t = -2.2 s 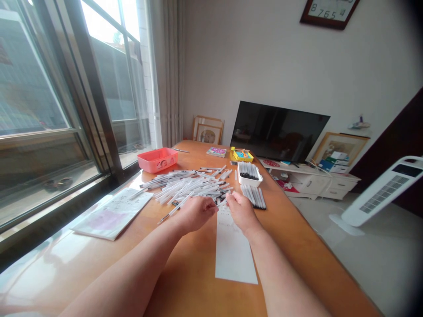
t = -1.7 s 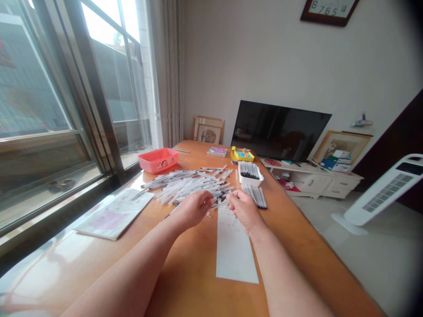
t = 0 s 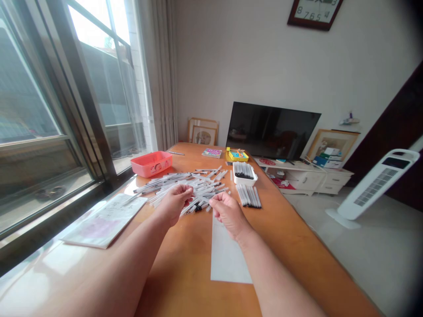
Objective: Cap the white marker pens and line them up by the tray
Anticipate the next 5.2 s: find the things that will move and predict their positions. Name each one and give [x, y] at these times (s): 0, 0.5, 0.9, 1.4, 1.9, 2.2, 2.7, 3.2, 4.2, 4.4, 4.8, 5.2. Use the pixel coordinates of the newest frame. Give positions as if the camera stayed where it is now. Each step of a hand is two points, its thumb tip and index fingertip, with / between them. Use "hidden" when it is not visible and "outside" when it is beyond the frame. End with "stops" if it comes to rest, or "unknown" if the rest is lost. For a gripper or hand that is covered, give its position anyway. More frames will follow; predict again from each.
white marker pen: [204, 201] [201, 205] [200, 205] [200, 205] [204, 203] [202, 196] [204, 195] [201, 192] [195, 189] stops
left hand: [196, 188]/[193, 192] [198, 192]/[195, 191] [201, 195]/[194, 189] [201, 195]/[195, 189] [199, 187]/[198, 187] [194, 187]/[196, 185] [189, 182]/[188, 186] [184, 179]/[185, 185] [179, 175]/[189, 180] [180, 176]/[191, 180] [179, 176]/[192, 183] [177, 174]/[194, 178]
right hand: [211, 201]/[214, 203] [201, 210]/[198, 204] [200, 208]/[198, 206] [200, 207]/[198, 206] [203, 206]/[201, 202] [209, 199]/[207, 200] [221, 194]/[214, 198] [219, 195]/[216, 197] [213, 195]/[210, 201] [211, 197]/[209, 206] stops

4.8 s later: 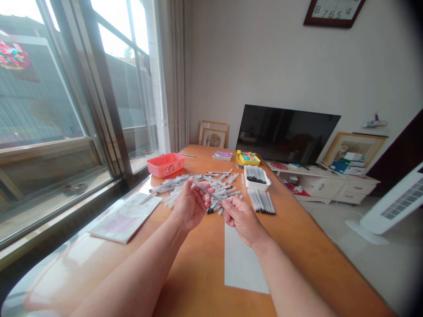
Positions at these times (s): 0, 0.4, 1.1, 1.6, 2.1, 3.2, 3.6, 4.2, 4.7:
white marker pen: [209, 193] [212, 192] [210, 192] [272, 194] [270, 199] hidden hidden hidden hidden
left hand: [195, 177]/[207, 185] [194, 175]/[210, 180] [196, 179]/[211, 180] [199, 181]/[207, 187] [201, 181]/[206, 186] [199, 180]/[203, 185] [207, 184]/[207, 189] [235, 216]/[237, 212] [243, 226]/[243, 216]
right hand: [225, 200]/[224, 210] [225, 200]/[222, 209] [224, 203]/[222, 209] [271, 192]/[271, 193] [273, 203]/[270, 204] [254, 204]/[253, 206] [241, 211]/[248, 217] [244, 222]/[249, 221] unknown

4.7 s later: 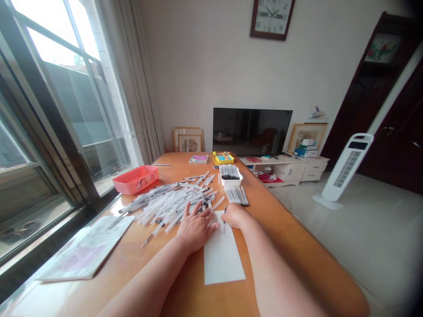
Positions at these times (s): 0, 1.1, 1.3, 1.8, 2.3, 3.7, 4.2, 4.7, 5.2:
white marker pen: hidden [190, 208] [191, 201] [193, 198] [187, 199] [200, 205] [184, 200] [177, 197] [176, 197]
thin black ink refill: hidden [221, 213] [219, 214] [202, 215] [197, 196] [208, 196] hidden hidden hidden
left hand: [218, 225]/[218, 215] [193, 209]/[194, 205] [194, 205]/[196, 208] [196, 205]/[198, 206] [190, 201]/[192, 202] [198, 211]/[198, 214] [189, 202]/[188, 205] [181, 200]/[181, 201] [181, 199]/[181, 202]

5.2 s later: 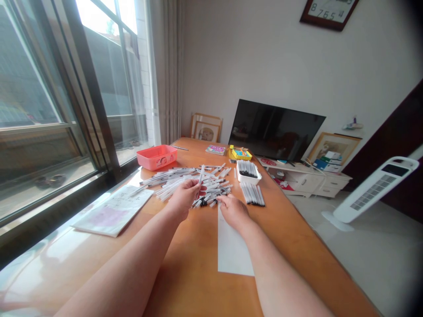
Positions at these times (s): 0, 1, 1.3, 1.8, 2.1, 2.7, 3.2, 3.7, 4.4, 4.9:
white marker pen: [200, 180] [207, 186] [207, 188] [212, 191] [221, 197] [226, 200] stops
small black pen tip: hidden [227, 218] [230, 223] [232, 201] [234, 188] [235, 192] [235, 192] hidden hidden hidden
left hand: [205, 184]/[203, 186] [212, 193]/[209, 193] [211, 194]/[209, 194] [214, 199]/[213, 198] [220, 207]/[219, 205] [223, 210]/[223, 209] [223, 210]/[223, 209] [222, 211]/[222, 210] [223, 210]/[222, 210] [225, 210]/[224, 210]
right hand: [223, 204]/[217, 200] [228, 209]/[225, 208] [229, 231]/[229, 226] [229, 209]/[231, 209] [237, 190]/[236, 190] [239, 193]/[237, 190] [237, 193]/[236, 191] [238, 195]/[235, 193] [236, 194]/[236, 195] [236, 188]/[242, 204]

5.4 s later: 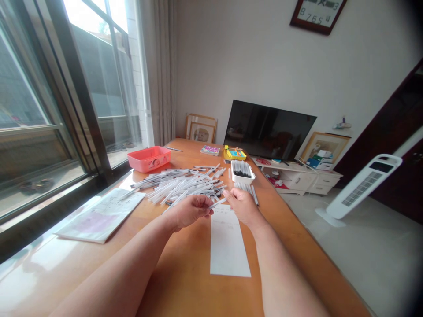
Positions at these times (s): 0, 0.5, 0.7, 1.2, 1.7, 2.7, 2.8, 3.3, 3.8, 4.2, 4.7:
white marker pen: [217, 203] [218, 203] [220, 200] [218, 199] [217, 200] [218, 196] [218, 197] [217, 198] [223, 197] stops
left hand: [214, 212]/[214, 210] [219, 209]/[213, 213] [219, 207]/[213, 212] [218, 205]/[210, 207] [216, 206]/[209, 211] [216, 205]/[210, 212] [216, 205]/[211, 212] [218, 205]/[209, 209] [194, 193]/[194, 193] [187, 205]/[193, 202] [194, 206]/[200, 207]
right hand: [225, 192]/[233, 204] [223, 190]/[231, 204] [228, 187]/[227, 199] [223, 189]/[226, 200] [222, 188]/[225, 199] [225, 185]/[222, 195] [225, 186]/[221, 195] [221, 187]/[219, 195] [237, 183]/[237, 192] stops

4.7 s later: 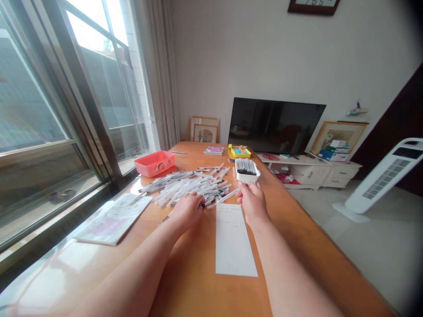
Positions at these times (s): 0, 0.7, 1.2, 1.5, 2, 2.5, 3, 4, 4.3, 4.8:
white marker pen: [228, 195] [229, 195] [227, 193] [223, 193] [203, 194] [200, 195] [202, 195] [248, 191] [260, 190] [257, 191]
black pen cap: hidden hidden [210, 201] [209, 199] [195, 185] hidden hidden hidden hidden hidden
left hand: [197, 207]/[204, 208] [208, 204]/[210, 207] [210, 200]/[210, 203] [212, 197]/[209, 198] [197, 183]/[198, 185] [197, 182]/[198, 184] [198, 183]/[198, 185] [186, 181]/[184, 180] stops
right hand: [240, 181]/[241, 191] [242, 180]/[242, 189] [244, 179]/[242, 187] [238, 181]/[239, 189] [207, 201]/[206, 197] [207, 204]/[202, 198] [205, 204]/[202, 198] unknown

